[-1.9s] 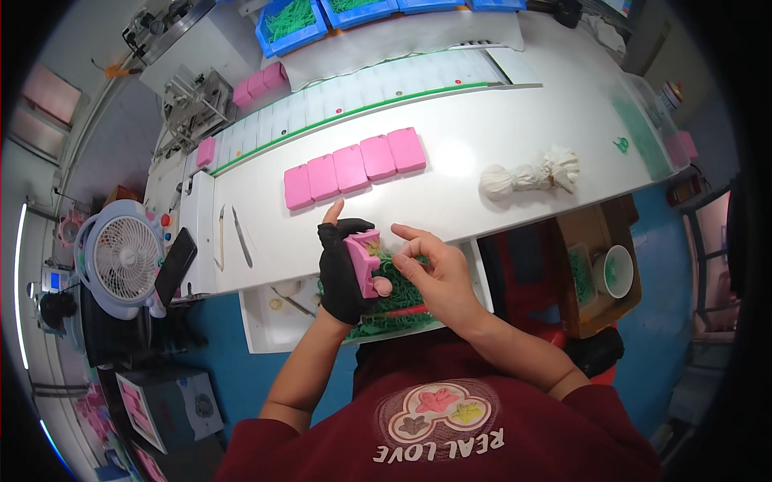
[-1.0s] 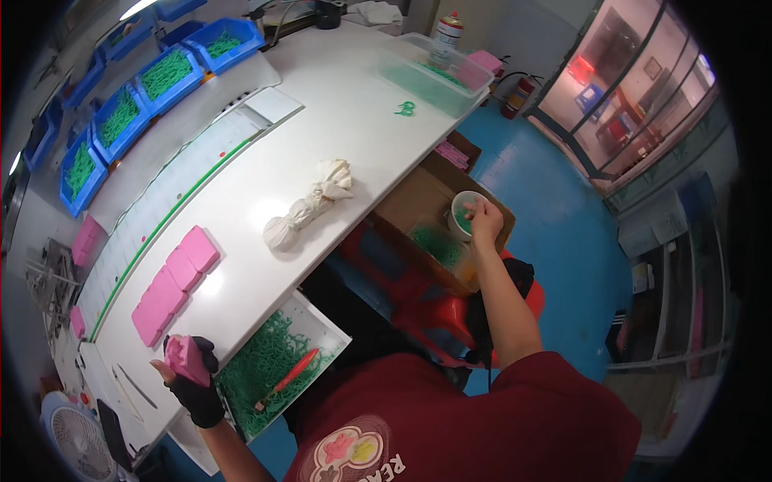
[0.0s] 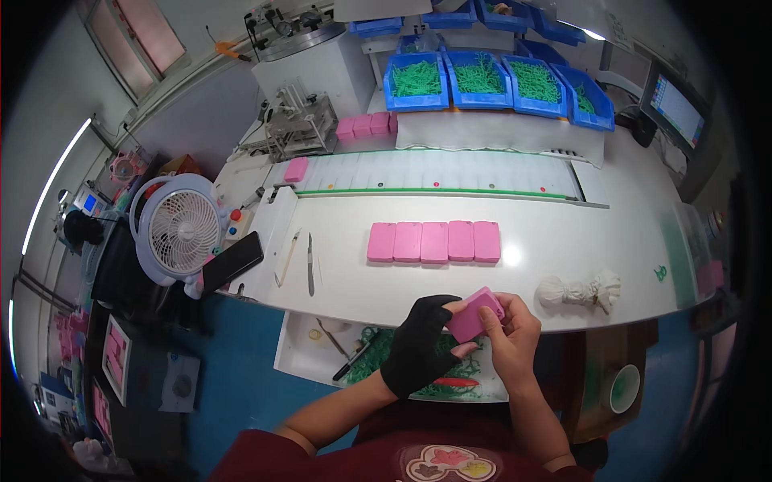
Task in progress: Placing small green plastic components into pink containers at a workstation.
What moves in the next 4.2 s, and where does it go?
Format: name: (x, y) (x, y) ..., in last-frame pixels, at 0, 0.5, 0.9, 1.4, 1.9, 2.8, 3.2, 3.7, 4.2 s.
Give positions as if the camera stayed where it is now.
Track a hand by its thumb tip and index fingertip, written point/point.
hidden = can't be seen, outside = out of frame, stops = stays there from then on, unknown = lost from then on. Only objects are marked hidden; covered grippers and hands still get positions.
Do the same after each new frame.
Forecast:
pink rubber mold: (475, 315) (331, 162) (342, 160) (349, 170) stops
pink rubber mold: (486, 241) (486, 241) (486, 241) (505, 252) (474, 325) (494, 325) (452, 330) (451, 341) (433, 341)
small green branched piece: hidden hidden hidden hidden hidden (494, 324) (453, 333) (452, 343) (433, 343)
left hand: (471, 339)/(460, 298) (340, 176)/(324, 167) (353, 163)/(331, 154) (501, 277)/(506, 231) (465, 347)/(480, 293) (472, 322)/(473, 301) (453, 350)/(440, 300) (462, 374)/(441, 313) (449, 373)/(427, 319)
right hand: (482, 308)/(482, 301) (486, 317)/(480, 306) (505, 323)/(498, 314) (506, 327)/(498, 321) (488, 322)/(468, 315) (502, 323)/(492, 314) (477, 328)/(459, 333) (459, 346)/(458, 356) (453, 350)/(450, 340)

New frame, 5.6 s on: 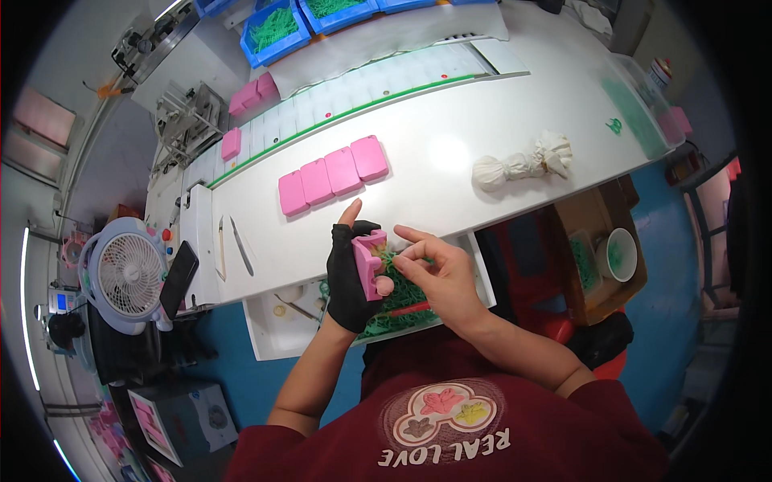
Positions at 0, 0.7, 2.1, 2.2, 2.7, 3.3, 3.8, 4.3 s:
pink rubber mold: (369, 263) (333, 260) (331, 260) (325, 255) (320, 244) (318, 245) (341, 226) (388, 237)
small green branched piece: (387, 257) (398, 249) (390, 257) (387, 253) (356, 51) hidden hidden hidden
left hand: (399, 287)/(351, 203) (357, 253)/(365, 230) (378, 269)/(366, 237) (367, 260)/(361, 233) (338, 242)/(343, 232) (323, 239)/(347, 241) (330, 223)/(348, 208) (409, 260)/(375, 222)
right hand: (398, 262)/(398, 264) (420, 257)/(419, 250) (412, 258)/(413, 251) (410, 255)/(410, 248) (380, 49)/(379, 42) outside (358, 241)/(367, 221) (410, 221)/(407, 214)

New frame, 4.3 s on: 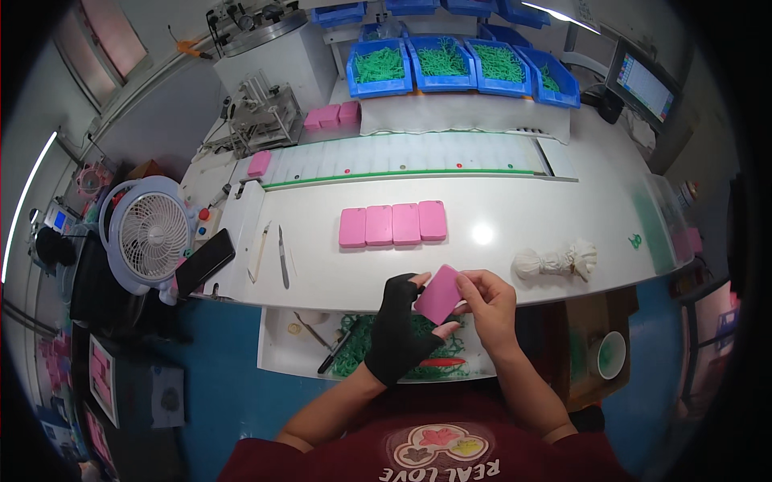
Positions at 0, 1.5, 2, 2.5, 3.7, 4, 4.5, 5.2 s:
pink rubber mold: (440, 294) (505, 149) stops
pink rubber mold: (432, 219) (432, 219) (432, 219) (464, 282) (482, 295) (487, 293) (453, 307) (444, 318)
left hand: (445, 317)/(427, 277) (514, 163)/(493, 143) (497, 150)/(472, 140) (460, 296)/(453, 258) (462, 306)/(456, 279) (464, 303)/(458, 279) (456, 312)/(434, 284) (458, 344)/(428, 295)
right hand: (455, 284)/(451, 278) (504, 315)/(498, 307) (515, 321)/(509, 315) (493, 293)/(482, 294) (467, 303)/(469, 288) (480, 299)/(484, 277) (463, 304)/(442, 304) (445, 325)/(445, 328)

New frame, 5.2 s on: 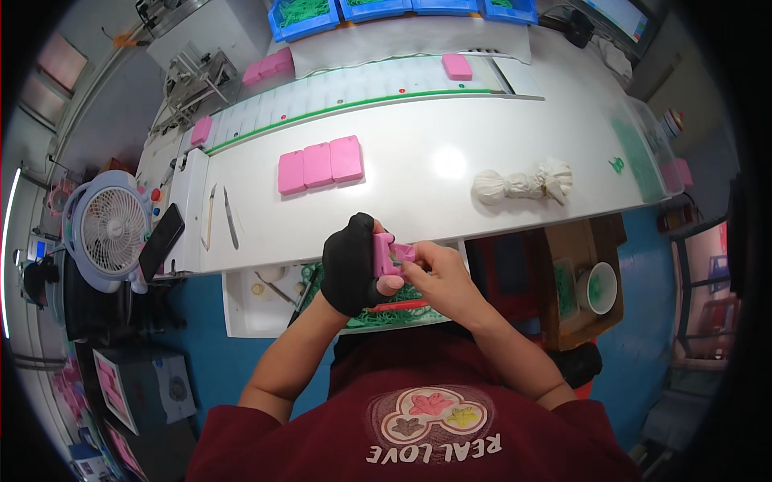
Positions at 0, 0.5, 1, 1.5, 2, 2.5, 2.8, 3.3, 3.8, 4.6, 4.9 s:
pink rubber mold: (392, 257) (385, 272) (364, 262) (378, 256) (345, 239) (337, 235) (346, 243) (343, 274) (344, 284) (342, 263) (321, 220)
small green branched piece: (396, 259) (386, 270) (382, 272) (386, 252) (384, 237) (392, 242) (396, 247) (390, 252) (389, 256) (388, 241) (394, 172)
left hand: (410, 286)/(377, 234) (420, 302)/(373, 244) (324, 260)/(390, 240) (390, 277)/(379, 208) (356, 232)/(328, 193) (325, 218)/(358, 225) (389, 252)/(370, 239) (382, 252)/(358, 247) (385, 259)/(359, 252) (380, 251)/(356, 245) (372, 209)/(348, 203)
right hand: (404, 265)/(407, 268) (406, 269)/(405, 270) (399, 270)/(397, 262) (397, 257)/(397, 257) (401, 247)/(399, 242) (413, 247)/(412, 239) (412, 251)/(412, 243) (403, 261)/(410, 253) (397, 265)/(405, 258) (408, 242)/(417, 238) (420, 179)/(430, 177)

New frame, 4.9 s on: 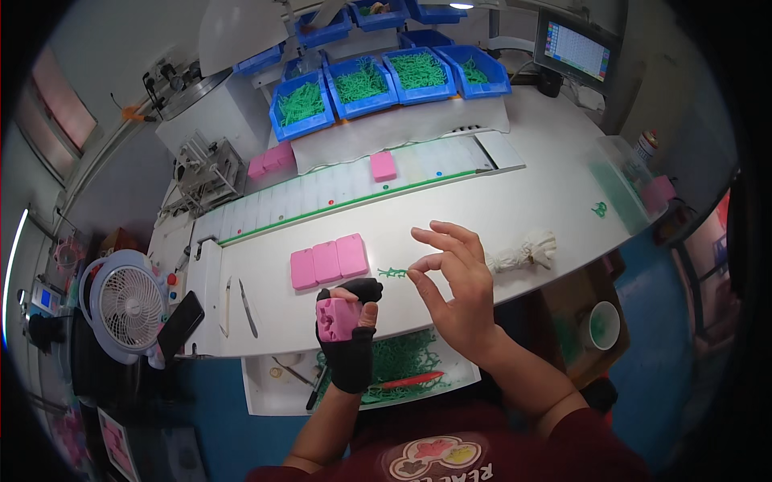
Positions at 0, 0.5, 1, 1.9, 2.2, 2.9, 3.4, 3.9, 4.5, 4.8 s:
pink rubber mold: (338, 319) (328, 317) (328, 336) (323, 342) (328, 330) (334, 320) (324, 302) (357, 303) (403, 314) (386, 279)
small green branched piece: (393, 272) (377, 294) (380, 299) (375, 308) (378, 300) (356, 61) hidden hidden hidden hidden
left hand: (377, 302)/(356, 299) (369, 295)/(345, 294) (373, 309)/(346, 308) (369, 312)/(343, 313) (370, 306)/(345, 305) (372, 320)/(361, 301) (307, 296)/(343, 275) (340, 298)/(361, 288) (402, 333)/(392, 301) (385, 298)/(377, 270)
right hand: (415, 275)/(424, 273) (390, 294)/(396, 288) (384, 309)/(389, 304) (388, 310)/(398, 304) (383, 300)/(387, 293) (362, 49)/(368, 50) (347, 171)/(351, 175) (374, 316)/(373, 295) (415, 291)/(415, 305) (430, 287)/(422, 288)

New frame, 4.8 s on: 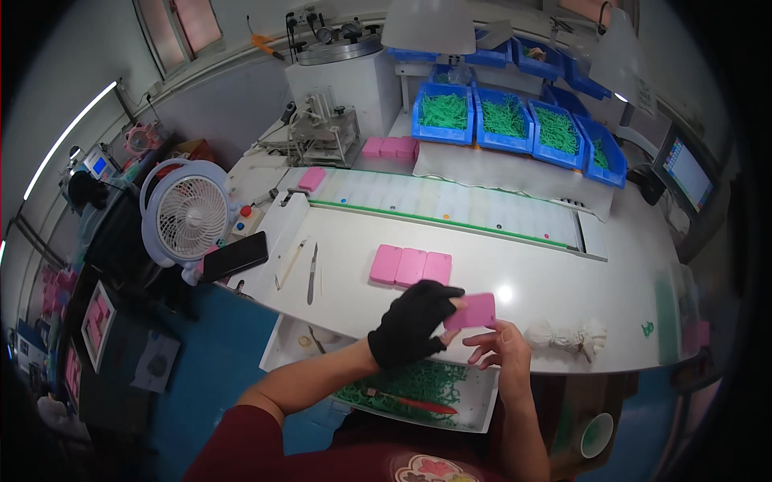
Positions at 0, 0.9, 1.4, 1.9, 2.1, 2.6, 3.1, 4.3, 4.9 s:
pink rubber mold: (470, 311) (352, 181) stops
pink rubber mold: (437, 269) (437, 269) (471, 334) (480, 349) (481, 355) (491, 355) (457, 369) (433, 345) (429, 333)
small green branched piece: hidden hidden hidden hidden hidden (488, 352) (454, 368) (447, 351) (449, 336)
left hand: (449, 325)/(459, 297) (402, 204)/(385, 187) (459, 353)/(478, 313) (465, 366)/(465, 339) (470, 362)/(470, 343) (463, 354)/(469, 339) (466, 393)/(442, 343) (408, 350)/(442, 335) (397, 324)/(436, 312)
right hand: (495, 333)/(485, 330) (499, 365)/(495, 359) (500, 352)/(488, 347) (482, 355)/(475, 339) (483, 355)/(474, 341) (499, 352)/(486, 344) (470, 358)/(458, 365) (466, 349)/(474, 344) (443, 354)/(454, 345)

